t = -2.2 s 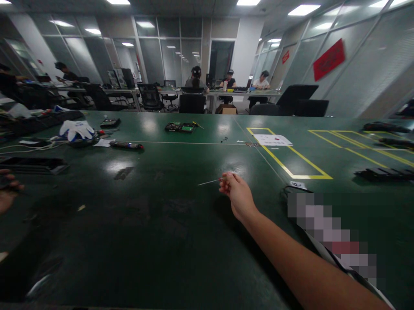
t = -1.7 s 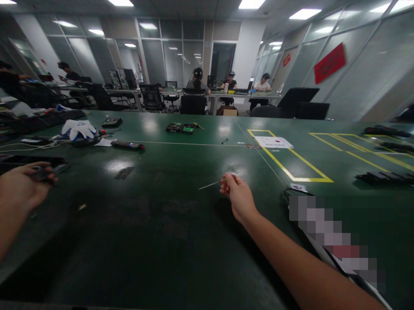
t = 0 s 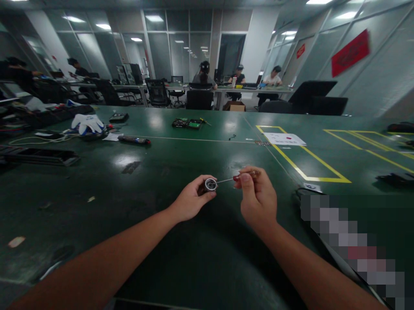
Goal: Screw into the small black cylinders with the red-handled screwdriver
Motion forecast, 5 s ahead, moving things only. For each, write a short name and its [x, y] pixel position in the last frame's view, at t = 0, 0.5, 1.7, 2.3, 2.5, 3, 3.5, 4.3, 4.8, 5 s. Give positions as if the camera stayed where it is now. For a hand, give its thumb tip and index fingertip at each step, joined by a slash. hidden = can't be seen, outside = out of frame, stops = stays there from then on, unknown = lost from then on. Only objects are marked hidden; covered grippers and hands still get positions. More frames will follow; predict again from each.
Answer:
red-handled screwdriver: [235, 178] [234, 178] [233, 176] [224, 180] [224, 181] [229, 177] [235, 170] [239, 165] [233, 172] [234, 177]
small black cylinder: [209, 185] [209, 185] [204, 181] [201, 181] [202, 182] [203, 181] [205, 183] [223, 196] [203, 189] [176, 177]
left hand: [216, 195]/[216, 181] [214, 193]/[215, 180] [207, 188]/[211, 176] [205, 188]/[208, 175] [206, 188]/[209, 176] [204, 186]/[209, 174] [206, 188]/[213, 178] [225, 199]/[228, 197] [208, 195]/[212, 190] [186, 181]/[187, 180]
right hand: [246, 174]/[240, 173] [242, 175]/[238, 174] [245, 165]/[240, 170] [230, 179]/[224, 179] [231, 177]/[224, 177] [243, 165]/[238, 172] [242, 165]/[240, 167] [235, 170]/[231, 169] [245, 164]/[230, 172] [231, 172]/[230, 170]

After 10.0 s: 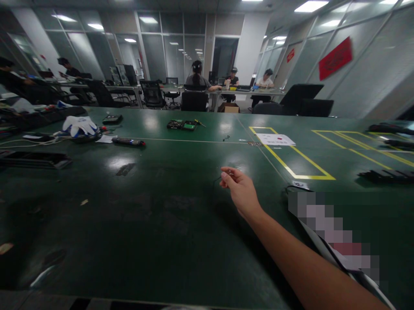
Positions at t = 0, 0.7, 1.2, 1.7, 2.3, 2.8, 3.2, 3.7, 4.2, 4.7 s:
red-handled screwdriver: [223, 176] [222, 177] [224, 177] [237, 180] [233, 177] [220, 178] [219, 182] [226, 173] [224, 173] [219, 180]
small black cylinder: hidden hidden [141, 164] [207, 184] [208, 188] [199, 181] stops
right hand: [221, 173]/[220, 169] [220, 173]/[218, 171] [224, 169]/[222, 175] [246, 166]/[238, 172] [241, 167]/[235, 171] [223, 178]/[219, 175] [223, 178]/[219, 179] [236, 164]/[231, 171] [231, 167]/[227, 170] [228, 172]/[219, 177]

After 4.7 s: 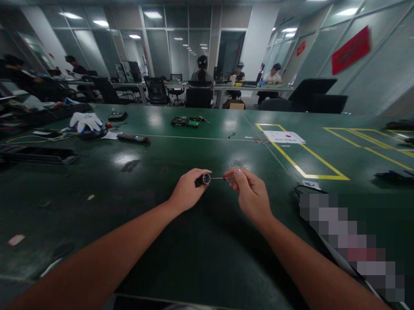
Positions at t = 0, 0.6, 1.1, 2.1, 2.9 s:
red-handled screwdriver: [225, 178] [232, 172] [234, 168] [230, 171] [231, 171]
small black cylinder: [204, 179] [204, 177] [206, 180] hidden [178, 161]
left hand: [205, 182]/[211, 172] [206, 181]/[211, 170] [207, 185]/[214, 176] [221, 199]/[226, 195] [175, 151]/[182, 154]
right hand: [235, 169]/[226, 175] [242, 161]/[237, 168] [241, 163]/[239, 167] [237, 164]/[233, 168] [237, 164]/[233, 168]

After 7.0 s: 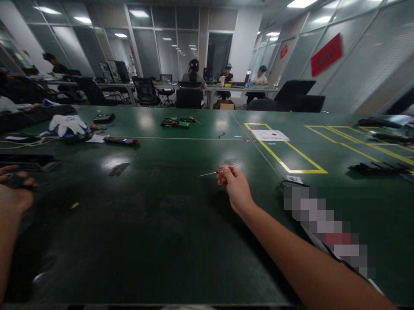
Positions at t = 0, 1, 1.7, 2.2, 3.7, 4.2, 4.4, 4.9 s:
red-handled screwdriver: [217, 172] [219, 169] [228, 174] [221, 173] [217, 172] [213, 176] [222, 171] [216, 174]
right hand: [223, 165]/[220, 169] [222, 165]/[221, 166] [230, 160]/[228, 170] [226, 164]/[224, 169] [225, 164]/[219, 168] [220, 169]/[215, 171] [229, 161]/[225, 168] [223, 167]/[218, 171]

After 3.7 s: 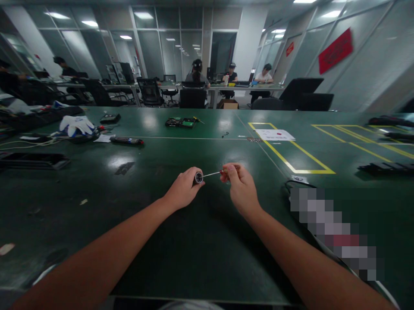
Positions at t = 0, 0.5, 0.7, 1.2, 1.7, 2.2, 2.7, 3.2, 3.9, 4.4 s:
small black cylinder: [198, 177] [198, 180] [198, 178] [199, 180] [199, 181] [198, 180] [198, 181] [196, 181] [198, 187] [199, 192]
left hand: [202, 183]/[202, 179] [200, 182]/[202, 180] [200, 181]/[202, 179] [200, 183]/[202, 181] [200, 183]/[203, 181] [200, 184]/[202, 180] [199, 184]/[202, 181] [197, 184]/[201, 180] [205, 191]/[207, 184] [202, 197]/[205, 191]
right hand: [229, 164]/[223, 168] [224, 168]/[219, 171] [233, 161]/[228, 168] [227, 167]/[222, 171] [224, 169]/[219, 170] [220, 172]/[216, 172] [220, 172]/[216, 174] [223, 170]/[220, 174] stops

